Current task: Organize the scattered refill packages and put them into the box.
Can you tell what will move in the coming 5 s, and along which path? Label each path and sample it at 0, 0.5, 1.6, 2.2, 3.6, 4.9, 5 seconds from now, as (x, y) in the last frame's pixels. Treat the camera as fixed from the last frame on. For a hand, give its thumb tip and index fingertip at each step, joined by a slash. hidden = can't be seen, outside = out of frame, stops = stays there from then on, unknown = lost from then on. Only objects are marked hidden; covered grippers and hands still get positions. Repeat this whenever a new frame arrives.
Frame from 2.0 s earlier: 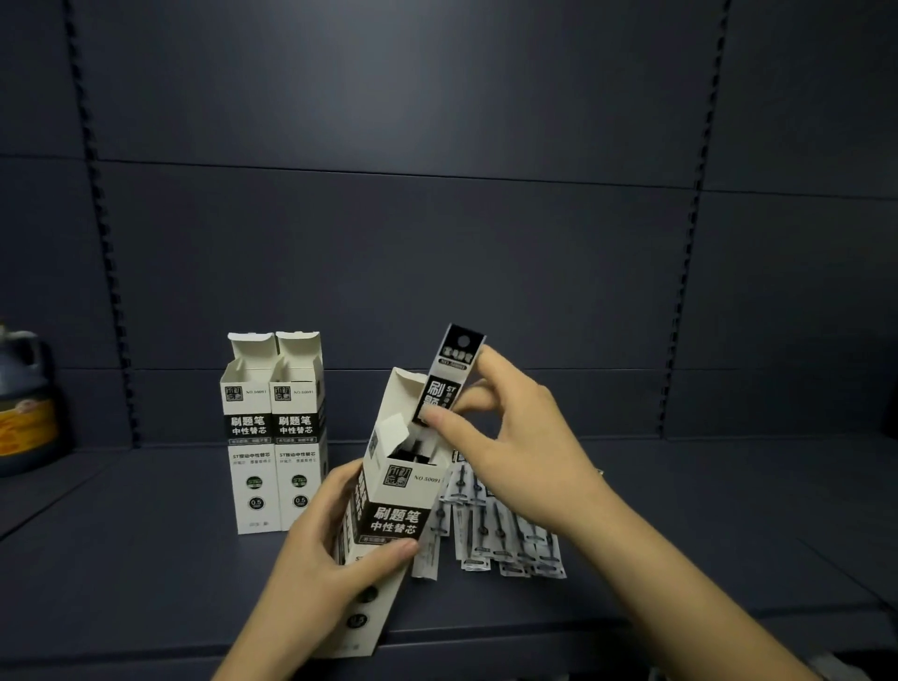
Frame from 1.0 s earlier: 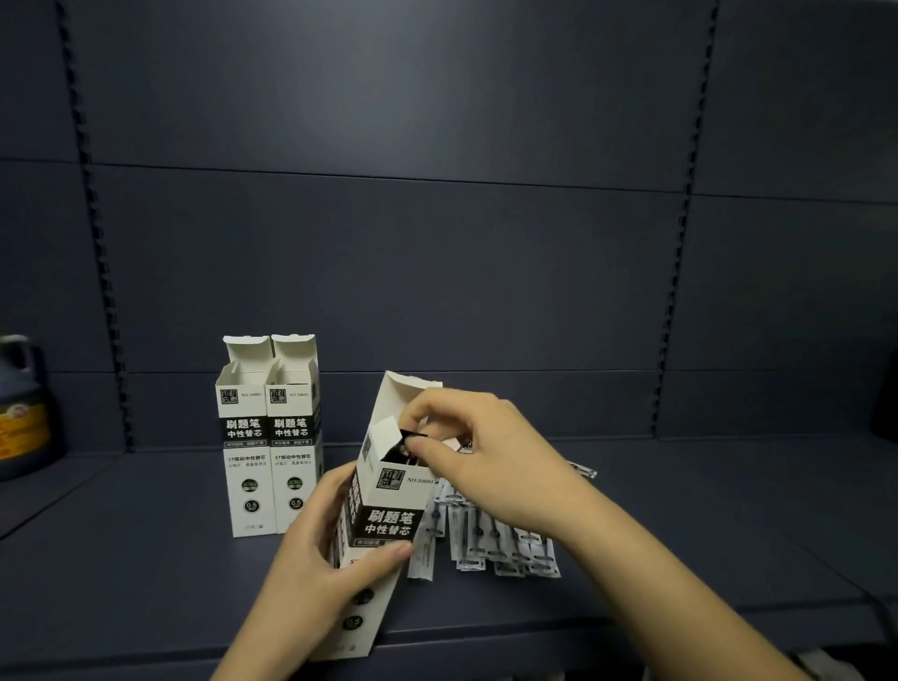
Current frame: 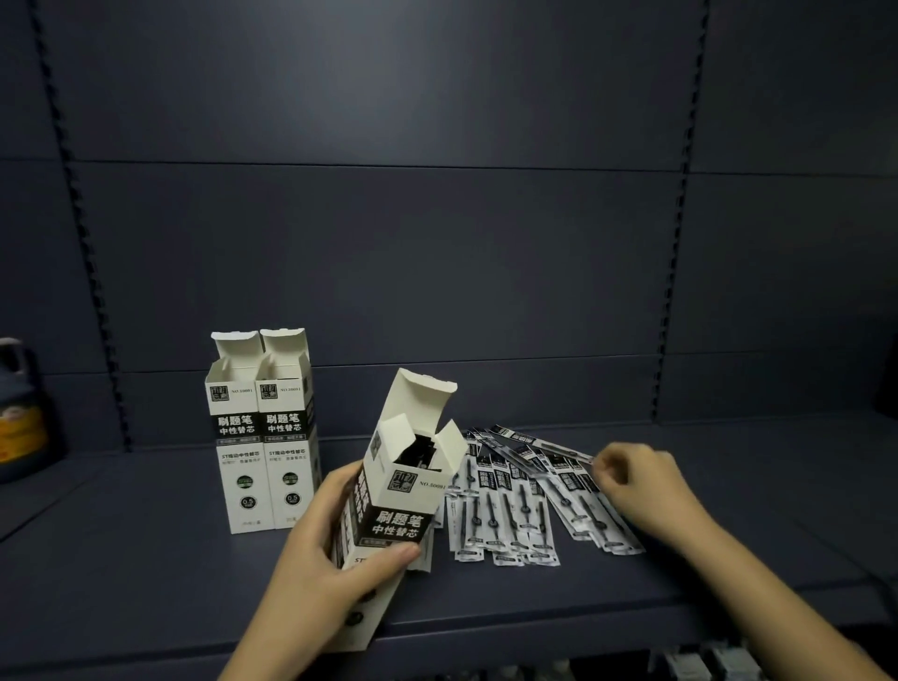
pen refill packet: (599, 507) (593, 502) (513, 402) (498, 362) (422, 446) hidden hidden
right hand: (599, 477)/(593, 483) (594, 514)/(610, 504) (502, 398)/(498, 406) (466, 382)/(479, 347) (424, 437)/(451, 486) (585, 517)/(596, 507) (590, 520)/(594, 497)

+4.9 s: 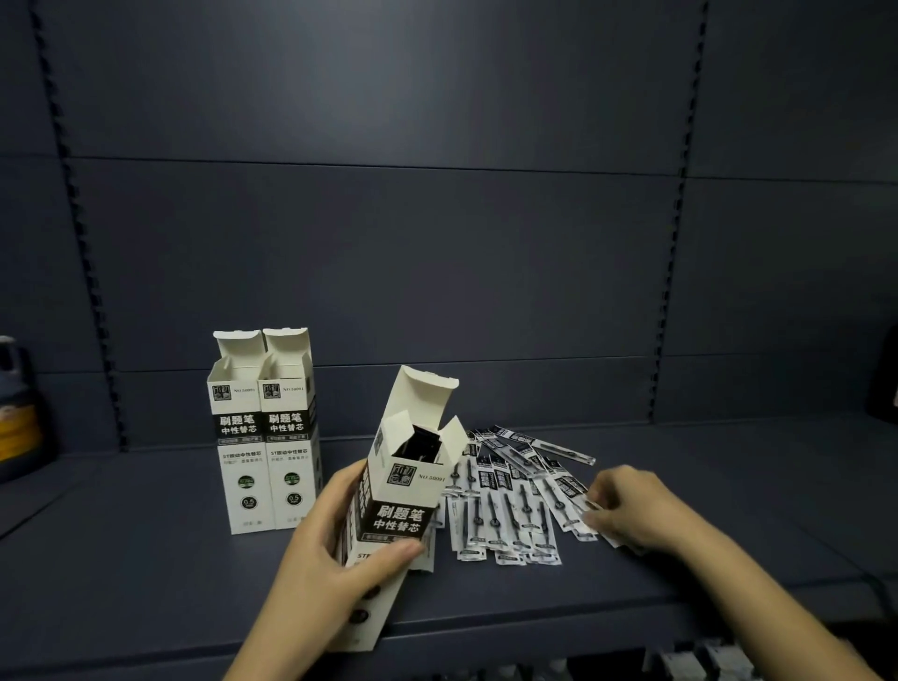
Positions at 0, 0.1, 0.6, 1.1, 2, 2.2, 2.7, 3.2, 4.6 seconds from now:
pen refill packet: (589, 506) (593, 507) (600, 467) (539, 345) (464, 390) (451, 405) (444, 415) (420, 430) hidden
right hand: (585, 517)/(596, 507) (590, 520)/(594, 496) (624, 483)/(610, 473) (511, 381)/(500, 372) (458, 388)/(442, 398) (452, 380)/(493, 442) (428, 420)/(445, 412) (413, 417)/(454, 466) (585, 504)/(601, 502)

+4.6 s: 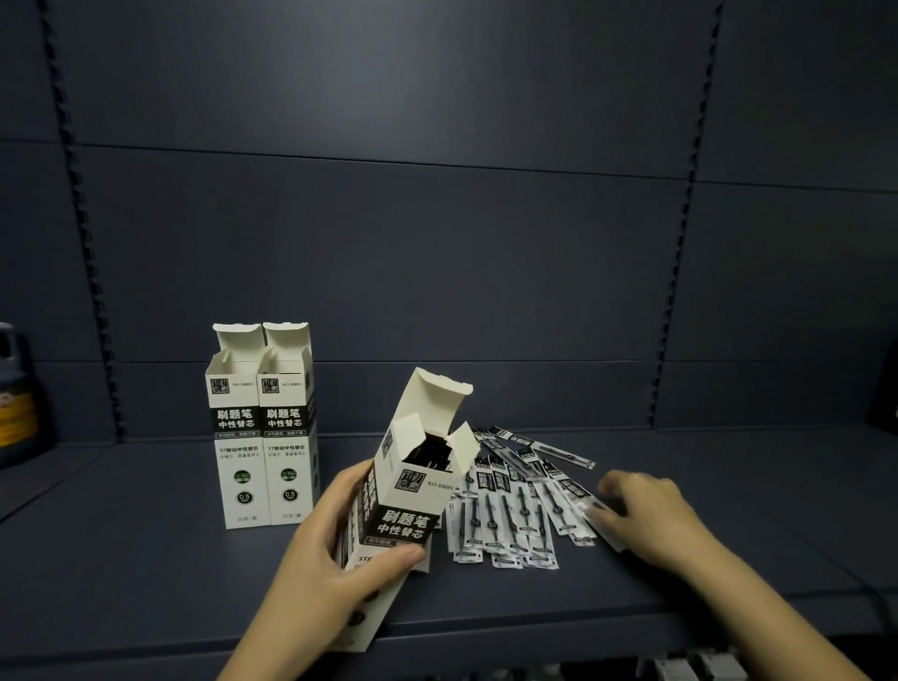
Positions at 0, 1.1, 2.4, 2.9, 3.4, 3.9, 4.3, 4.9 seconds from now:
pen refill packet: (591, 508) (581, 475) (477, 368) (466, 401) (462, 419) (465, 434) (440, 438) hidden
right hand: (583, 508)/(600, 507) (587, 508)/(576, 477) (440, 416)/(443, 391) (451, 387)/(458, 441) (432, 444)/(432, 433) (439, 443)/(448, 469) (431, 445)/(457, 481) (409, 480)/(399, 447)

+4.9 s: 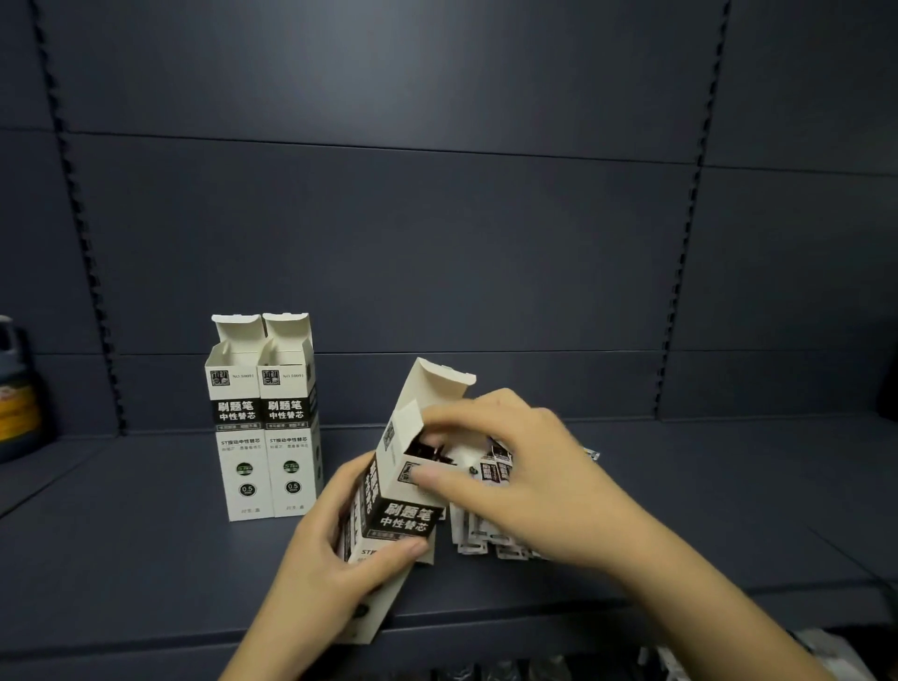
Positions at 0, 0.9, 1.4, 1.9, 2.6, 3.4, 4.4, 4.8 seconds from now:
white and black refill box: (394, 511) (396, 516) (404, 517) stops
pen refill packet: hidden (536, 460) (545, 460) (543, 459) (577, 358) (493, 388) (479, 418) (481, 426)
left hand: (432, 554)/(416, 458) (434, 565)/(415, 464) (441, 574)/(423, 471) (442, 569)/(425, 467) (447, 572)/(426, 471) (452, 577)/(433, 474) (450, 571)/(431, 470) (447, 570)/(429, 468)
right hand: (412, 473)/(402, 439) (524, 447)/(528, 461) (547, 473)/(543, 450) (548, 495)/(537, 476) (532, 423)/(541, 386) (477, 405)/(482, 449) (458, 420)/(460, 450) (448, 438)/(456, 439)

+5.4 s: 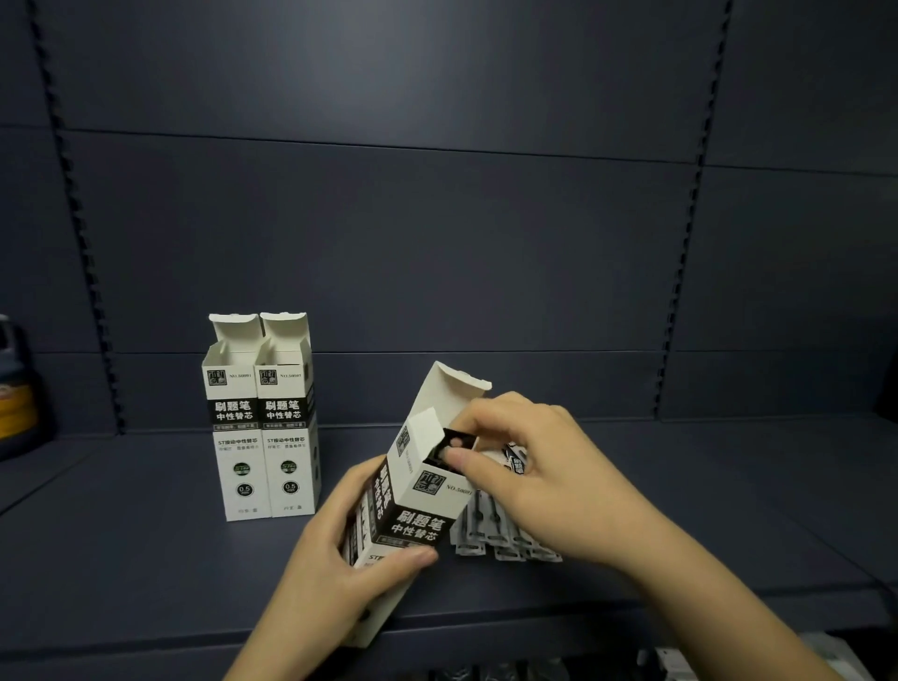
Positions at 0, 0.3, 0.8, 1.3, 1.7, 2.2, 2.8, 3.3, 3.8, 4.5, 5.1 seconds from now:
pen refill packet: hidden hidden hidden (580, 496) (573, 491) (559, 476) (574, 441) (579, 361) (545, 325) (486, 402) (463, 423)
right hand: (442, 451)/(443, 461) (455, 464)/(440, 492) (439, 479)/(459, 509) (565, 423)/(546, 436) (553, 466)/(556, 485) (545, 481)/(552, 463) (599, 456)/(584, 447) (555, 394)/(544, 391) (501, 371)/(499, 342) (466, 399)/(457, 397) (450, 434)/(463, 472)

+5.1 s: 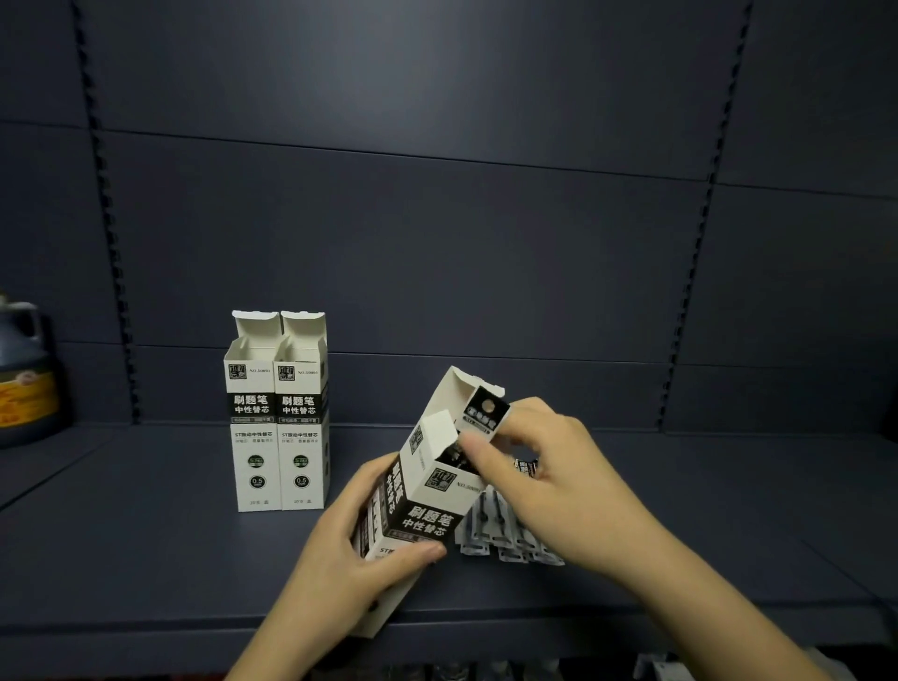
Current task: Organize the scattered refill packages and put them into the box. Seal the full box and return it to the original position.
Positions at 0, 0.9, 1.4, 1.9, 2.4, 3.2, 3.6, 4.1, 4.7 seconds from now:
white and black refill box: (413, 511) (411, 509) (408, 511) (403, 509) (405, 523) (431, 556) (436, 558) (428, 559) (433, 540)
pen refill packet: (477, 423) (449, 446) hidden hidden hidden hidden hidden hidden hidden
left hand: (450, 562)/(436, 463) (446, 558)/(432, 462) (447, 559)/(436, 463) (439, 549)/(426, 457) (455, 543)/(398, 416) (469, 573)/(437, 450) (473, 573)/(442, 447) (468, 584)/(414, 463) (470, 549)/(413, 455)
right hand: (463, 432)/(474, 470) (448, 458)/(452, 455) (428, 472)/(459, 515) (413, 492)/(430, 506) (460, 474)/(458, 410) (473, 459)/(455, 459) (463, 437)/(489, 448) (460, 454)/(445, 449) (447, 479)/(436, 432)

